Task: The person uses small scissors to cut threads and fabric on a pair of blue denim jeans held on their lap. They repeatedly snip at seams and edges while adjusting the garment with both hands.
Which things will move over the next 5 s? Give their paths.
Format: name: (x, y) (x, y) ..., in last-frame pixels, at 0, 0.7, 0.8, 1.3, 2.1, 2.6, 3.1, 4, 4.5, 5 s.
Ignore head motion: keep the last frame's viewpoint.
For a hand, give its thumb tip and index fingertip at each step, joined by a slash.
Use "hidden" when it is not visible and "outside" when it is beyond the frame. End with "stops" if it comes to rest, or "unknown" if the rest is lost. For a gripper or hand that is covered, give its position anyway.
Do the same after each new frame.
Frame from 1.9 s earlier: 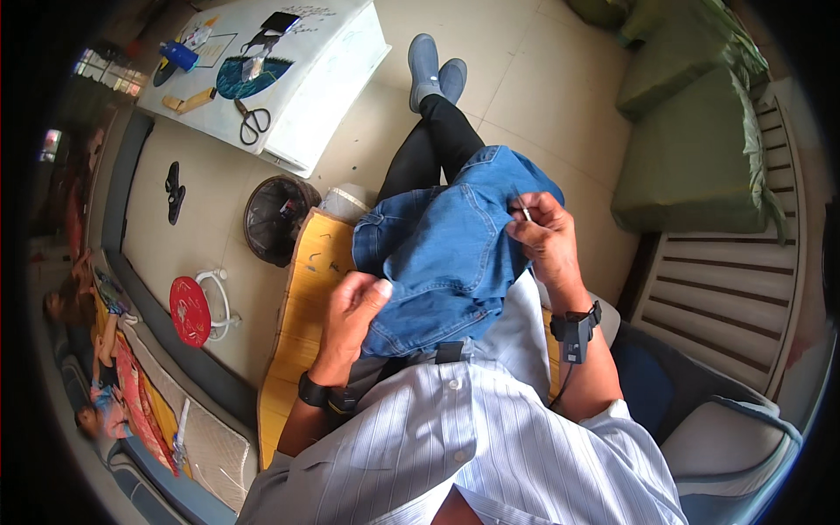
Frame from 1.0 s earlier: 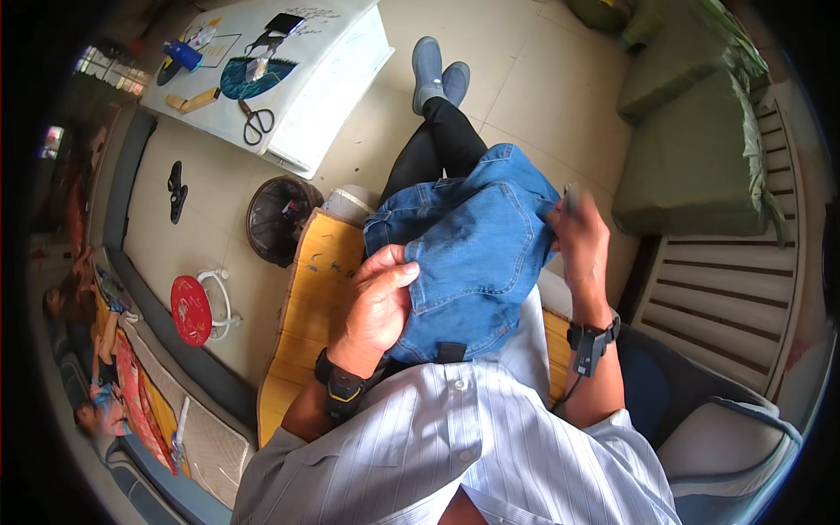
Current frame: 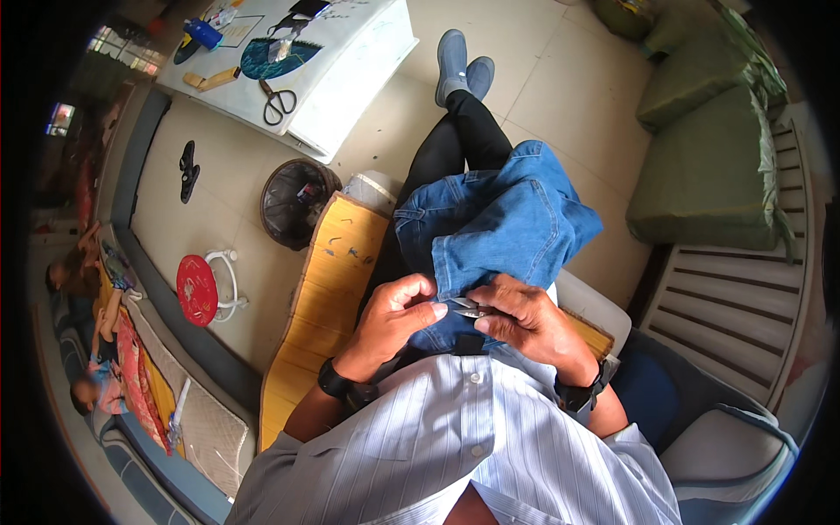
small thread snips: (471, 310) (468, 301) (468, 301) (470, 306) (458, 308) (456, 311) (454, 311) (454, 309) (454, 308) (476, 298)
left hand: (443, 308)/(432, 307) (438, 304)/(434, 304) (440, 307)/(437, 306) (444, 306)/(440, 308) (439, 315)/(431, 299) (430, 312)/(425, 310) (428, 311)/(428, 304) (425, 310)/(426, 310) (432, 313)/(423, 310) (450, 312)/(440, 315)

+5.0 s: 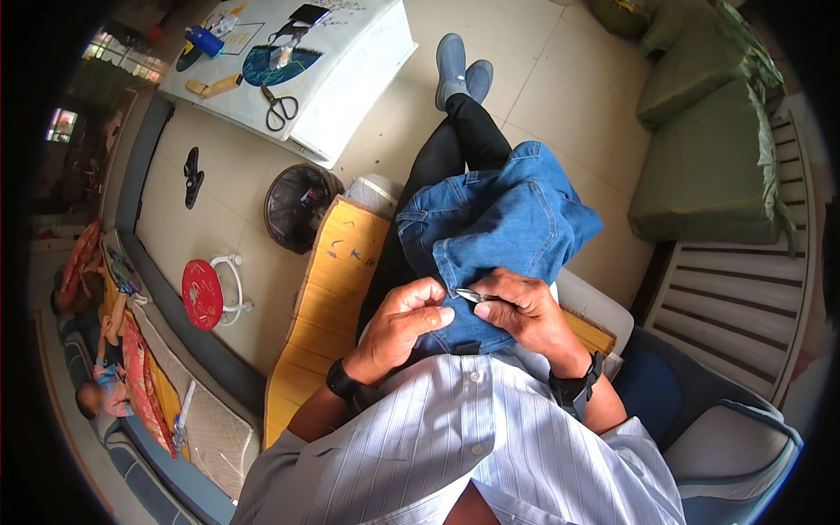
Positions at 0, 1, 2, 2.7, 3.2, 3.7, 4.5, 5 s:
small thread snips: (475, 297) (485, 287) (484, 292) (485, 292) (483, 291) (484, 293) (504, 280) (514, 266)
left hand: (449, 310)/(440, 314) (462, 291)/(457, 297) (462, 293)/(455, 296) (460, 294)/(454, 296) (461, 294)/(455, 296) (462, 296)/(456, 299) (458, 293)/(455, 293) (439, 289)/(438, 274)
right hand: (478, 312)/(473, 297) (490, 303)/(484, 290) (487, 309)/(485, 293) (488, 307)/(483, 294) (486, 306)/(481, 294) (488, 307)/(484, 296) (502, 300)/(497, 282) (506, 286)/(511, 263)

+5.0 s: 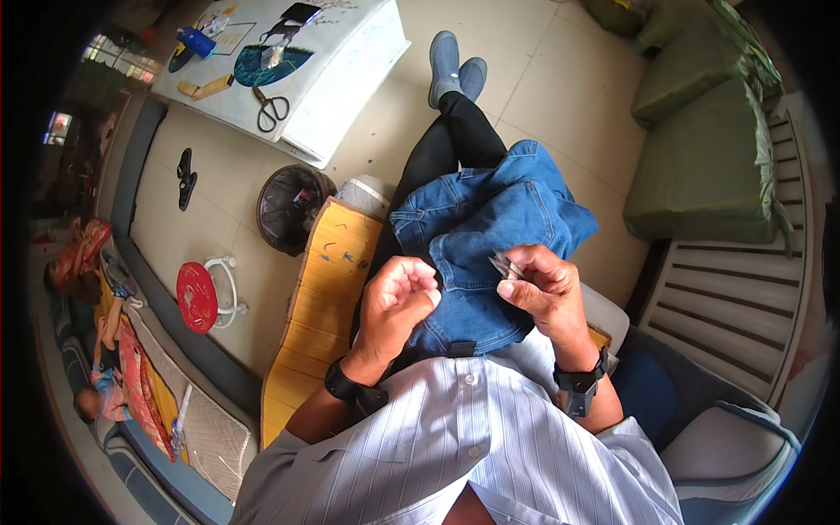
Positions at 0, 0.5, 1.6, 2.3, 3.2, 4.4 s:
blue denim jeans: (488, 238) (490, 236) (499, 236) (520, 248) (522, 244) (492, 245)
small thread snips: (508, 269) (498, 278) (504, 273) (593, 271) (562, 259) (472, 239)
left hand: (433, 293)/(432, 278) (472, 310)/(477, 293) (476, 305)/(480, 280) (504, 246)/(499, 235) (506, 282)/(511, 253) (411, 289)/(411, 289)
right hand: (500, 289)/(505, 266) (473, 296)/(480, 268) (494, 287)/(493, 264) (581, 293)/(573, 276) (531, 274)/(539, 258) (455, 262)/(454, 264)

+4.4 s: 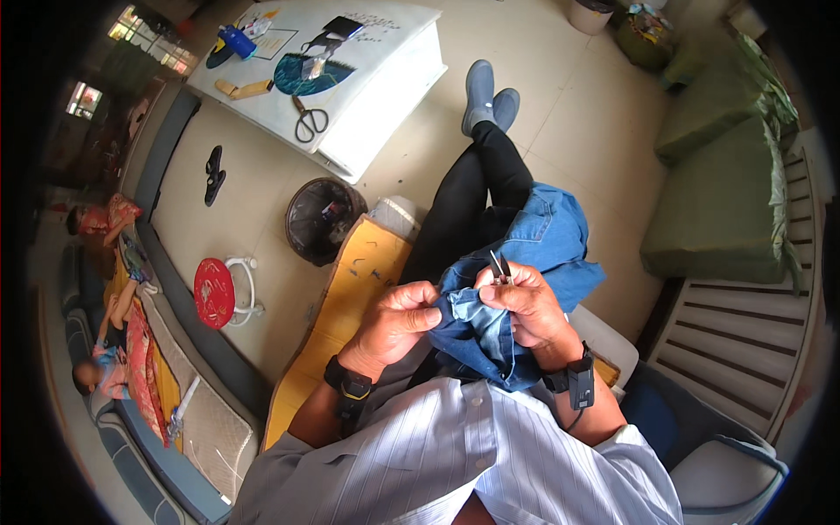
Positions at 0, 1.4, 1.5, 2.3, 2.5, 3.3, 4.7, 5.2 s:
small thread snips: (500, 269) (494, 269) (494, 269) (463, 301) (452, 302) (445, 306) (497, 272) (486, 289)
left hand: (439, 311)/(439, 311) (438, 294)/(434, 291) (438, 295)/(433, 290) (436, 293)/(432, 274) (431, 297)/(426, 275) (426, 303)/(419, 273) (349, 252)/(346, 244) (357, 251)/(347, 241)
right hand: (483, 289)/(482, 291) (478, 288)/(476, 285) (478, 287)/(476, 285) (484, 313)/(462, 316) (467, 311)/(455, 316) (461, 306)/(449, 323) (483, 289)/(483, 284) (470, 307)/(478, 293)

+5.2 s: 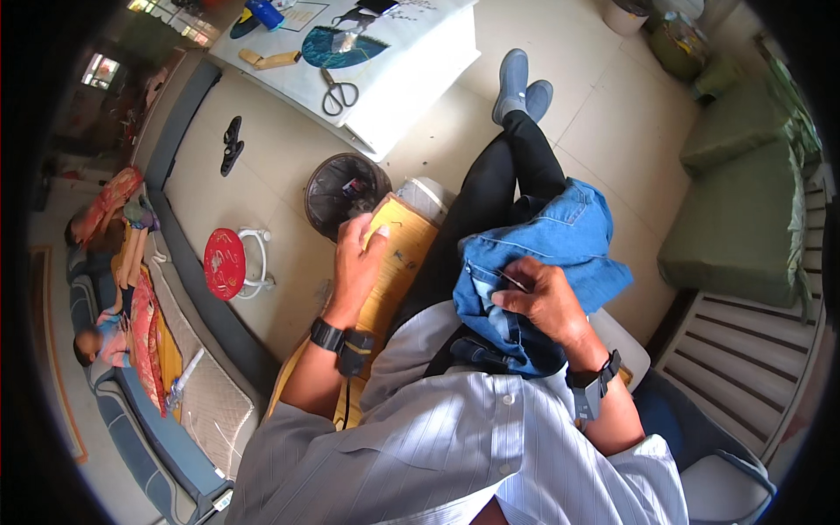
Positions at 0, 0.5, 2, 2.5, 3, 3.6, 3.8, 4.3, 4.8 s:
blue denim jeans: (535, 268) (539, 275) (551, 264) (547, 256) (554, 258) stops
small thread snips: (514, 281) (548, 251) (549, 267) (553, 272) (543, 336) (539, 332) (538, 331) (550, 326) (582, 306)
left hand: (383, 230)/(372, 219) (479, 297)/(482, 293) (477, 272)/(476, 278) (498, 296)/(497, 299) (496, 295)/(507, 292) (494, 295)/(505, 293) (495, 295)/(504, 294) (496, 295)/(505, 295) (513, 309)/(521, 306)
right hand: (497, 297)/(505, 285) (532, 276)/(537, 263) (526, 289)/(542, 281) (557, 284)/(539, 291) (543, 347)/(542, 334) (537, 345)/(535, 332) (537, 344)/(534, 332) (551, 341)/(547, 332) (555, 320)/(565, 302)

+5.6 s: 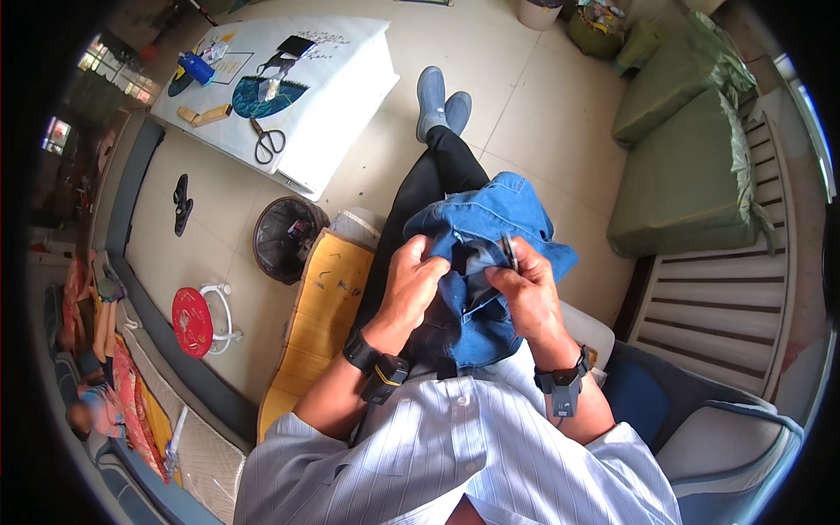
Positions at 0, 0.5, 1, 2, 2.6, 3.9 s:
small thread snips: (511, 255) (535, 242) (543, 249) (530, 234) (507, 250) (504, 238)
left hand: (446, 262)/(445, 252) (445, 264)/(457, 242) (461, 252)/(466, 251) (429, 281)/(443, 247) (425, 281)/(428, 275) (448, 279)/(457, 251)
right hand: (493, 270)/(491, 259) (517, 267)/(509, 248) (514, 268)/(512, 255) (512, 248)/(499, 244) (498, 260)/(477, 257) (496, 243)/(474, 248)

